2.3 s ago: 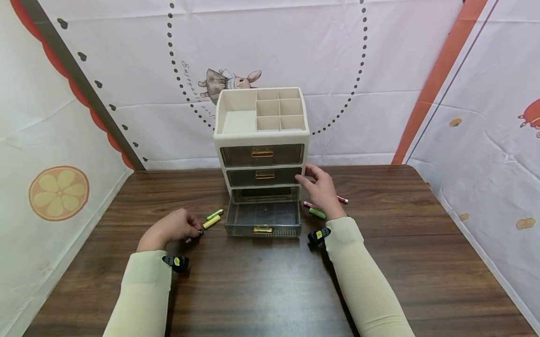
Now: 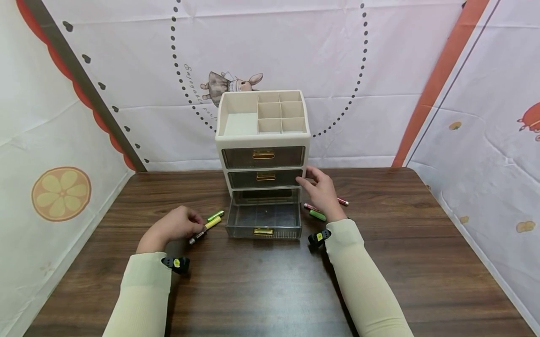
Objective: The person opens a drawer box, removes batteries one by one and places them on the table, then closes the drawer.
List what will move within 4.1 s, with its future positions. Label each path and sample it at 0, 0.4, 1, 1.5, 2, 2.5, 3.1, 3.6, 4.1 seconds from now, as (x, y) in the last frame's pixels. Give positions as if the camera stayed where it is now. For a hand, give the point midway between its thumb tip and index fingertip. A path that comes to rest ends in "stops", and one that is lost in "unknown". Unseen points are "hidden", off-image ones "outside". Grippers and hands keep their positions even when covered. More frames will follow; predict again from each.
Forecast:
translucent drawer with gold handle: (263, 220) (263, 220) (263, 220) (264, 220) (266, 217) (264, 217) (266, 214) (266, 208) (265, 203)
left hand: (200, 230) (216, 226) (224, 226) (223, 228) (225, 226) (225, 223) (226, 219) (227, 209) (228, 201)

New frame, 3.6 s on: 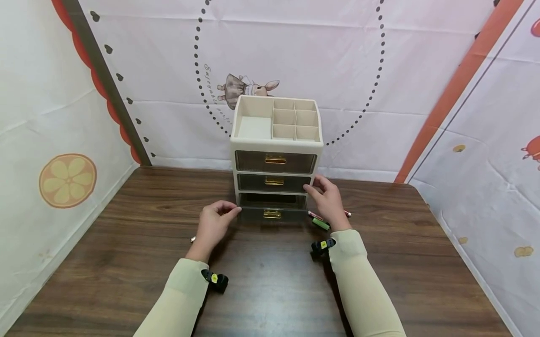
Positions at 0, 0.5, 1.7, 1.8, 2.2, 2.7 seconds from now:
left hand: (235, 209) (236, 201) (237, 197) stops

